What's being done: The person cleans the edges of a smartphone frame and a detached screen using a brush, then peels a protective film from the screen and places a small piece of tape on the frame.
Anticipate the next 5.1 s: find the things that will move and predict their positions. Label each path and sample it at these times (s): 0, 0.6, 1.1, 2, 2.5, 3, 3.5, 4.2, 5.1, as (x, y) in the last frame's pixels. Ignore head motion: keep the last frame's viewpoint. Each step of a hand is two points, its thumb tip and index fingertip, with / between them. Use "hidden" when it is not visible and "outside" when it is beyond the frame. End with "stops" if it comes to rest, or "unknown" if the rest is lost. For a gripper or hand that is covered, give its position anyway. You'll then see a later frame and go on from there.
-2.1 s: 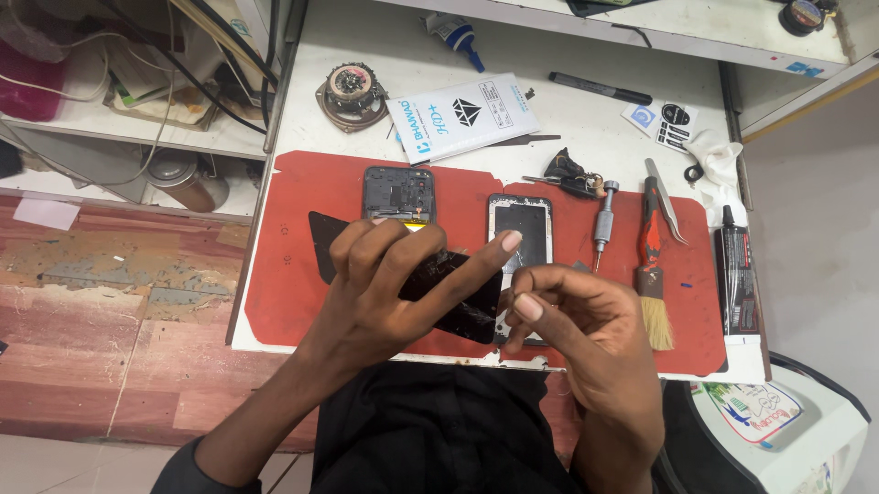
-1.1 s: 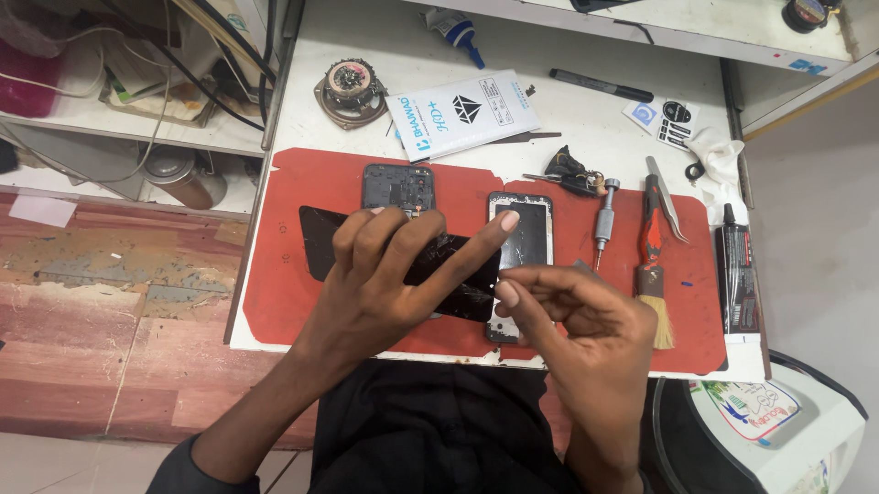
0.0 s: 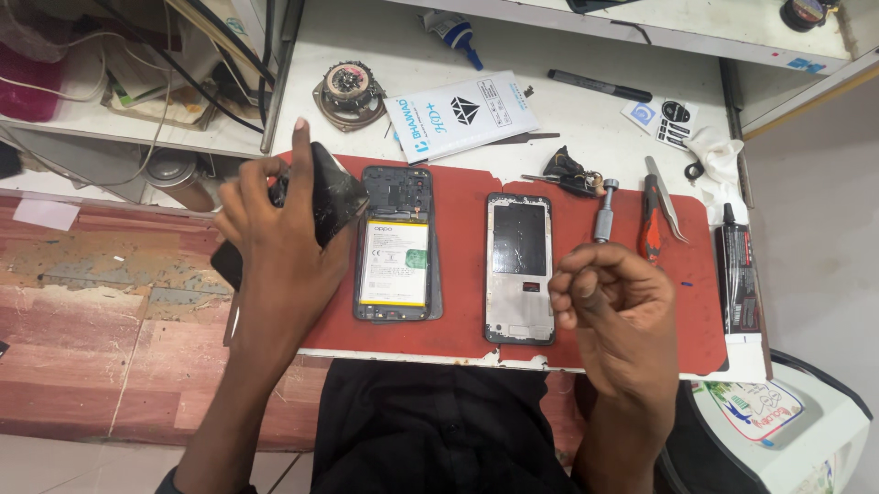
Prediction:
cracked black phone screen: (313, 206) (318, 218) (294, 241) stops
tiny strip of tape: hidden hidden hidden (515, 315) (506, 298) (509, 303) (482, 270) (493, 277) (489, 289)
left hand: (363, 224)/(304, 126) (391, 239)/(316, 147) (479, 312)/(494, 257) (490, 323)/(496, 299) (490, 313)/(491, 285) (494, 314)/(494, 288) (467, 285)/(470, 273) (474, 280)/(489, 283) (475, 296)/(475, 285)
right hand: (585, 277)/(570, 263) (587, 297)/(572, 273) (568, 314)/(580, 237) (562, 303)/(517, 262) (529, 305)/(519, 302) (534, 303)/(525, 306) (597, 311)/(581, 335) (502, 292)/(513, 268) (489, 302)/(507, 287)

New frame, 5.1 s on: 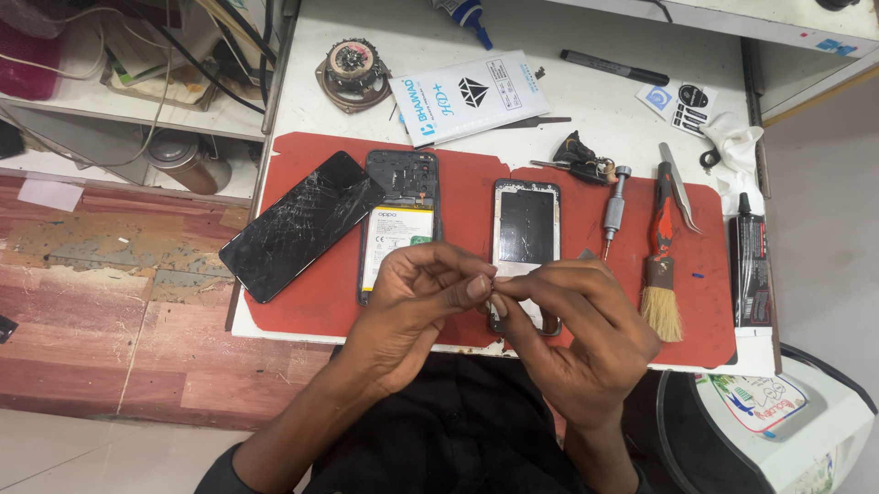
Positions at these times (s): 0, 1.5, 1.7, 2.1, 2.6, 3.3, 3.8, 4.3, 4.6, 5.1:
tiny strip of tape: (493, 281) (510, 274) (513, 276) (493, 269) (487, 297) (474, 290) (480, 293) (487, 296) stops
left hand: (479, 287)/(479, 277) (493, 288)/(494, 264) (494, 291)/(496, 266) (482, 285)/(484, 265) (472, 291)/(477, 287) (468, 282)/(467, 289) (452, 283)/(453, 275) (479, 313)/(487, 297) (479, 315)/(485, 282) (478, 295)/(481, 282)
right hand: (493, 294)/(513, 280) (515, 277)/(525, 269) (513, 276)/(526, 267) (561, 287)/(558, 287) (486, 308)/(501, 283) (478, 302)/(487, 285) (534, 363)/(531, 361) (492, 312)/(501, 300) (498, 307)/(507, 292) (497, 304)/(514, 290)

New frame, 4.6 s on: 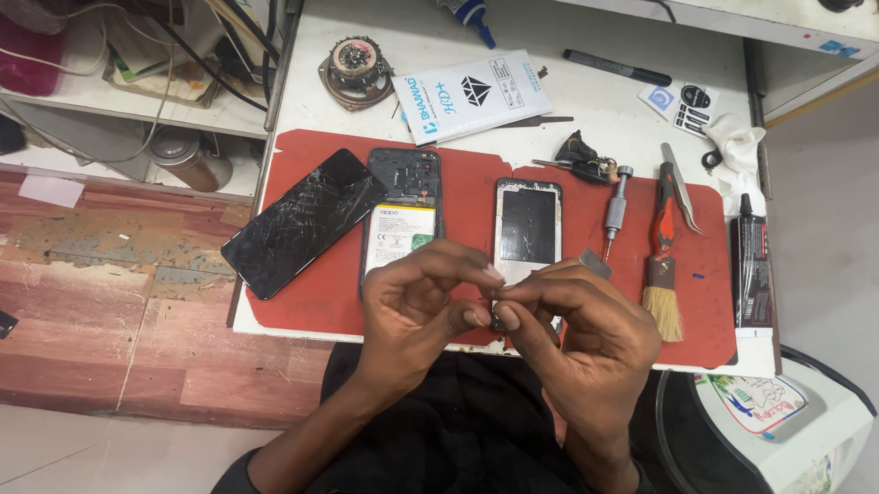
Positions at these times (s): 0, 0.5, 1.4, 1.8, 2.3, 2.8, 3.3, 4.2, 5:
tiny strip of tape: (494, 298) (496, 295) (507, 281) (512, 276) (507, 268) (511, 269) (507, 266) hidden hidden
left hand: (482, 315)/(488, 282) (481, 294)/(484, 281) (481, 299)/(485, 282) (479, 293)/(500, 260) (480, 289)/(501, 257) (486, 284)/(497, 260) (485, 282)/(494, 250) (521, 330)/(524, 299) (525, 351)/(528, 316)
right hand: (501, 306)/(510, 292) (500, 303)/(518, 290) (516, 304)/(527, 276) (519, 287)/(524, 267) (527, 271)/(522, 265) (529, 275)/(528, 261) (525, 270)/(530, 258) (545, 189)/(553, 180) (544, 186)/(552, 178)

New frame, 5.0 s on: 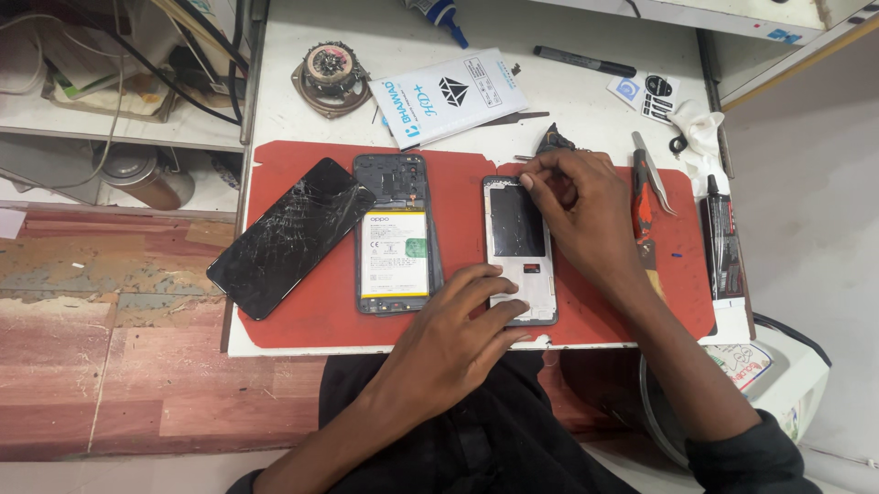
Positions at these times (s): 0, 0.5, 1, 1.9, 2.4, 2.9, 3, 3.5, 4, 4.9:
silver and black phone frame: (519, 250) (519, 250) (519, 250) (532, 275) (553, 312) (541, 329) (539, 320) (531, 312) (523, 312) (519, 313)
left hand: (520, 343)/(520, 308) (516, 342)/(519, 311) (511, 339)/(519, 312) (515, 379)/(521, 361) (542, 455)/(548, 360) (533, 266)/(532, 212) (534, 262)/(533, 222) (523, 263)/(516, 227) (515, 262)/(510, 229) (509, 261)/(506, 230)
right hand: (525, 180)/(531, 172) (525, 181)/(532, 169) (525, 182)/(527, 169) (543, 201)/(536, 184) (581, 225)/(583, 191) (564, 261)/(576, 222) (562, 262)/(571, 224) (546, 249)/(553, 228) (536, 247)/(542, 228) (531, 250)/(536, 232)

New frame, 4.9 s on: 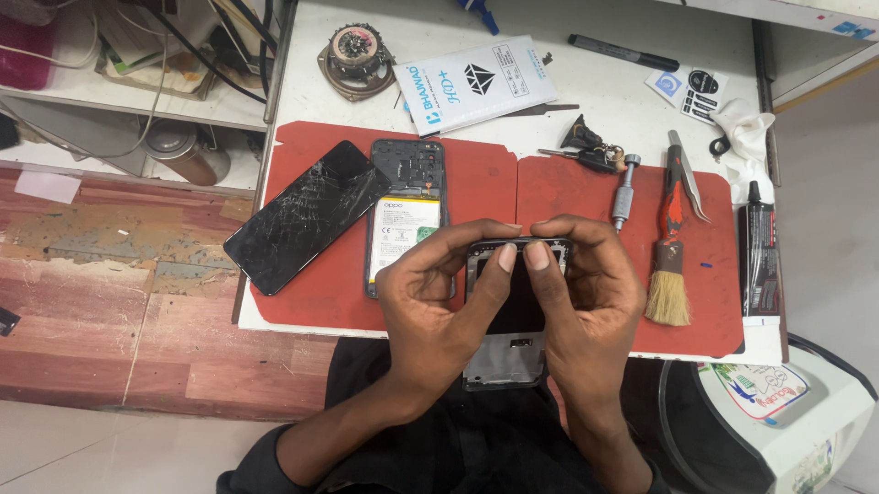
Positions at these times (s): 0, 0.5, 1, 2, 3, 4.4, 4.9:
right hand: (533, 250)/(541, 232) (529, 253)/(539, 228) (530, 254)/(537, 235) (525, 258)/(529, 241) (526, 255)/(529, 244) (523, 250)/(528, 241) (519, 249)/(518, 232)

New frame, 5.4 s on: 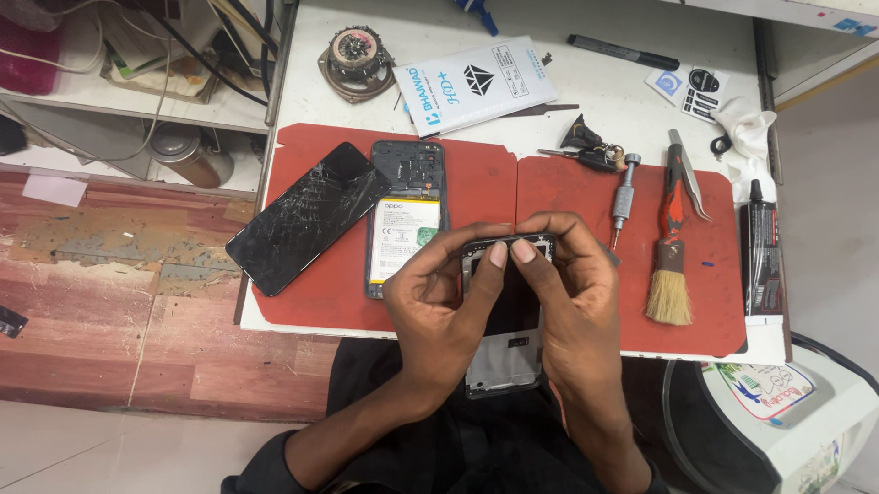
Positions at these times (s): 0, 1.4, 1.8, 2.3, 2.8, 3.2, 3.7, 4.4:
silver and black phone frame: (504, 317) (499, 318) (501, 320) (502, 321) (503, 323) (501, 321) (504, 318) (518, 329)
left hand: (498, 255)/(500, 224) (493, 258)/(494, 228) (495, 261)/(495, 231) (498, 263)/(497, 233) (499, 263)/(497, 233) (498, 263)/(497, 233) (496, 262)/(497, 234) (466, 237)/(500, 216)
right hand: (517, 245)/(518, 233) (513, 250)/(516, 235) (515, 254)/(518, 238) (515, 255)/(519, 240) (514, 254)/(518, 241) (513, 254)/(518, 242) (514, 246)/(511, 240) (554, 230)/(526, 231)

